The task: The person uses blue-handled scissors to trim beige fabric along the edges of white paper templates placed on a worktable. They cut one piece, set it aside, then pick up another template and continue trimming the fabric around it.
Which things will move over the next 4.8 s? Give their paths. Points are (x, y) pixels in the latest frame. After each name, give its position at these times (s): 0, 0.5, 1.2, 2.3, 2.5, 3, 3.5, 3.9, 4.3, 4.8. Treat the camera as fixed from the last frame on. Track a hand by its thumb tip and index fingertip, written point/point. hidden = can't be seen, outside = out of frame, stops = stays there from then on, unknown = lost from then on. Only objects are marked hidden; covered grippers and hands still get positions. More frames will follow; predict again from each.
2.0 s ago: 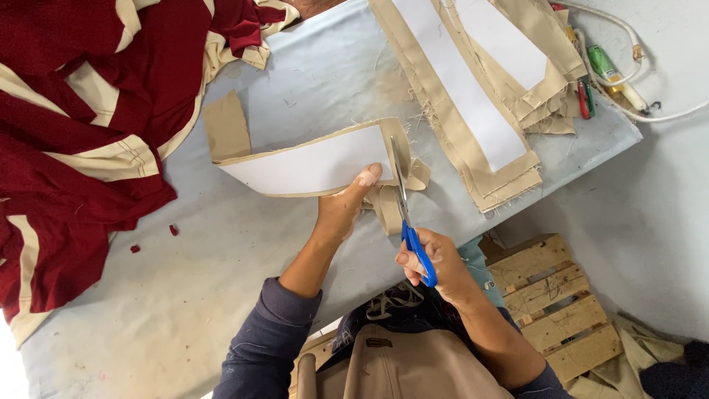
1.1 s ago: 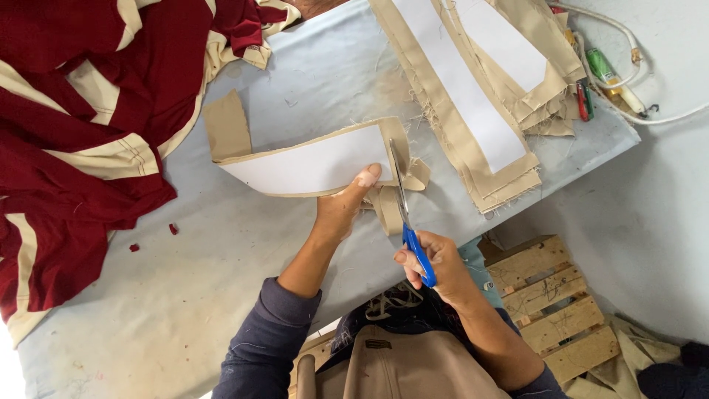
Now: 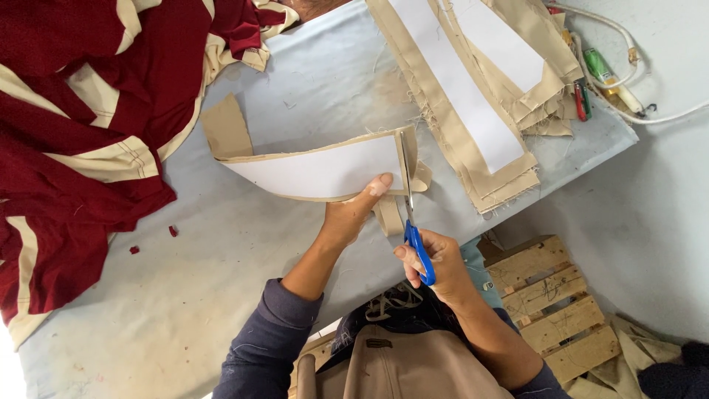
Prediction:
blue-handled scissors: (411, 216) (415, 214) (407, 241) (408, 245) (407, 243) (411, 246) (445, 238) (433, 243) (445, 244) (472, 235)
beige fabric strip with white template: (304, 171) (307, 172) (266, 165) (265, 160) (268, 159) (265, 161) (294, 214) (281, 216) (216, 200) (199, 200)
left hand: (390, 182)/(379, 156) (399, 186)/(390, 162) (348, 153)/(352, 146) (346, 158)/(361, 158) (344, 160)/(358, 158) (350, 159)/(362, 159) (326, 323)/(336, 333) (282, 238)/(281, 224) (213, 173)/(201, 144) (288, 171)/(288, 154)
right hand: (394, 250)/(406, 261) (400, 247)/(409, 257) (403, 281)/(411, 283) (403, 282)/(415, 286) (402, 281)/(416, 284) (407, 283)/(421, 288) (435, 275)/(447, 290) (425, 282)/(435, 293) (437, 282)/(447, 296) (454, 266)/(461, 282)

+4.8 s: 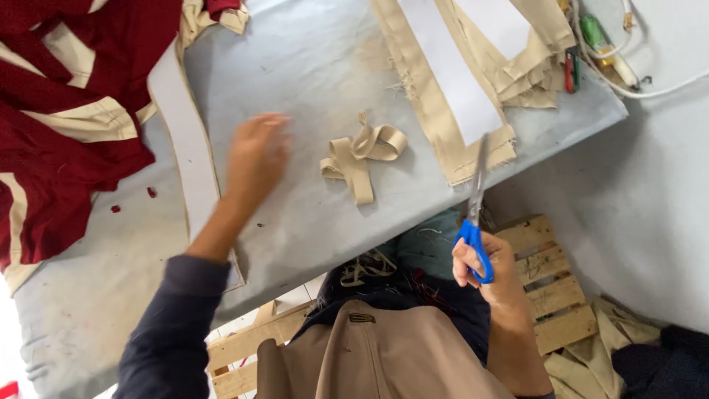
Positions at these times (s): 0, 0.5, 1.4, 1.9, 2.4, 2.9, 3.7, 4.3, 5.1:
blue-handled scissors: (474, 213) (524, 235) (475, 212) (474, 221) (484, 216) (470, 222) (456, 222) (437, 236) (430, 232)
beige fabric strip with white template: (438, 50) (432, 49) (302, 68) (298, 68) (305, 65) (330, 69) (348, 132) (321, 96) (267, 115)
bunch of beige fabric scraps: (361, 155) (361, 155) (361, 155) (386, 206) (349, 293) stops
left hand: (287, 139)/(287, 121) (441, 131)/(424, 142) (260, 141)/(236, 127) (386, 214)/(403, 214) (283, 121)/(267, 110) (348, 147)/(352, 130) (355, 197)/(346, 181) (332, 126)/(332, 116) (224, 128)/(244, 79)
right hand: (453, 244)/(459, 260) (497, 261)/(493, 277) (453, 252)/(453, 251) (455, 264)/(452, 262) (466, 257)/(461, 255) (450, 266)/(447, 264) (438, 264)/(439, 258) (430, 282)/(418, 266) (427, 273)/(413, 268)

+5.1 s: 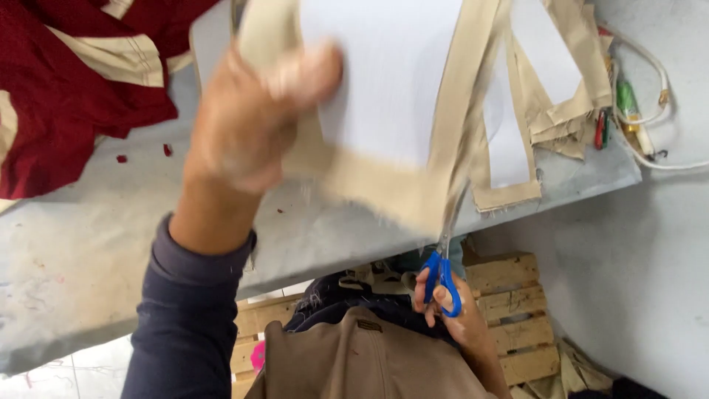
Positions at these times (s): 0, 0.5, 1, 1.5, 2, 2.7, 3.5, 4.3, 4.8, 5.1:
blue-handled scissors: (444, 246) (453, 249) (408, 265) (421, 243) (425, 237) (426, 238) (432, 246) (430, 232) stops
beige fabric strip with white template: (382, 89) (481, 48) (373, 89) (382, 94) (394, 93) (400, 90) (385, 110) (401, 97) (409, 97) (408, 96)
left hand: (324, 92)/(351, 45) (320, 3)/(306, 2) (382, 162)/(385, 158) (396, 173)/(393, 158) (400, 170)/(397, 155) (401, 169)/(397, 156) (392, 157)/(348, 106) (403, 172)/(405, 136) (403, 176)/(405, 143) (402, 177)/(405, 145)
right hand: (437, 286)/(419, 279) (440, 290)/(423, 282) (403, 309)/(395, 303) (412, 282)/(404, 276) (415, 275)/(411, 272) (417, 271)/(416, 278) (424, 280)/(423, 287) (422, 265)/(416, 269) (424, 262)/(419, 269) (423, 263)/(423, 274)

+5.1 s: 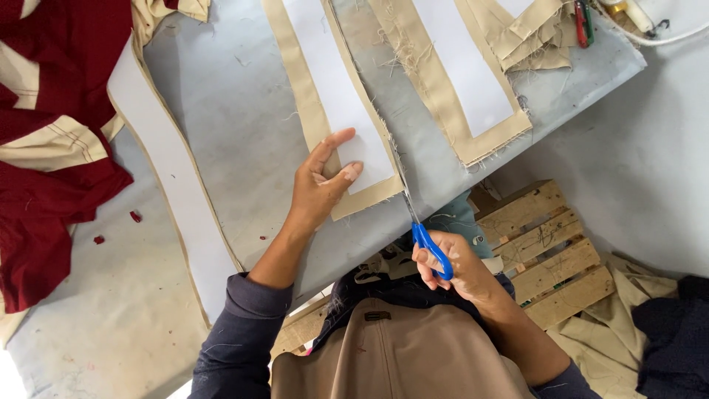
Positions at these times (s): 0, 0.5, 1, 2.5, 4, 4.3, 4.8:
beige fabric strip with white template: (332, 86) (334, 88) (342, 94) (350, 115) stops
left hand: (363, 171)/(354, 136) (365, 173)/(355, 134) (370, 185)/(364, 143) (372, 191)/(369, 149) (375, 187)/(371, 144) (375, 190)/(371, 146) (374, 181)/(370, 143)

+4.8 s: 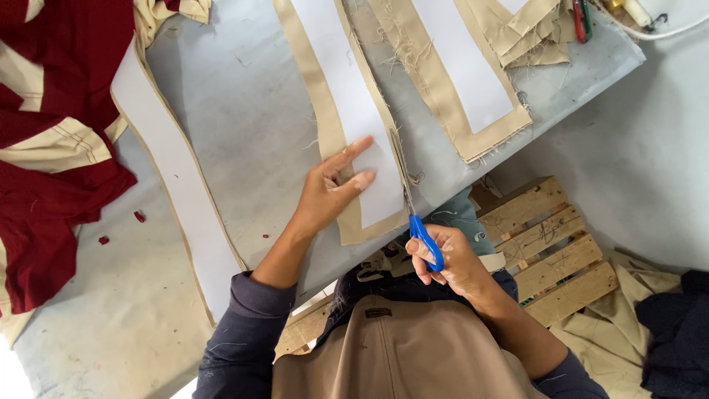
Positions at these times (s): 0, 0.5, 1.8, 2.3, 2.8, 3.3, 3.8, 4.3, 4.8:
blue-handled scissors: (411, 208) (405, 205) (409, 196) (407, 195) (410, 191) (411, 191) (408, 199) (420, 195) (420, 195)
beige fabric strip with white template: (350, 111) (336, 102) (335, 104) (334, 103) (344, 110) (345, 110) (341, 113) (356, 128) (356, 126)
left hand: (373, 177)/(369, 139) (349, 146)/(339, 100) (364, 159)/(347, 102) (362, 158)/(346, 102) (367, 161)/(358, 111) (368, 161)/(359, 112) (326, 124)/(322, 91) (373, 169)/(359, 106) (373, 168)/(358, 104)
right hand: (406, 240)/(414, 256) (399, 238)/(415, 260) (404, 232)/(411, 244) (403, 232)/(410, 246) (406, 224)/(407, 237) (405, 225)/(408, 239) (406, 235)/(415, 250) (416, 228)/(410, 238) (412, 228)/(411, 239)

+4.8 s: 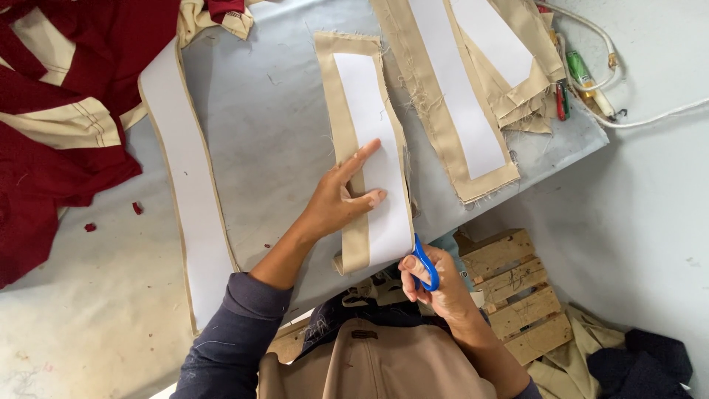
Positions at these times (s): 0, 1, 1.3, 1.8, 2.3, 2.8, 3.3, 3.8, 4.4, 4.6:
beige fabric strip with white template: (371, 155) (379, 178) (382, 179) (380, 180) (377, 181) (376, 199) (377, 202) stops
left hand: (380, 195)/(377, 136) (384, 197)/(385, 152) (383, 202)/(386, 153) (383, 201)/(386, 152) (380, 188)/(382, 151) (375, 198)/(380, 142) stops

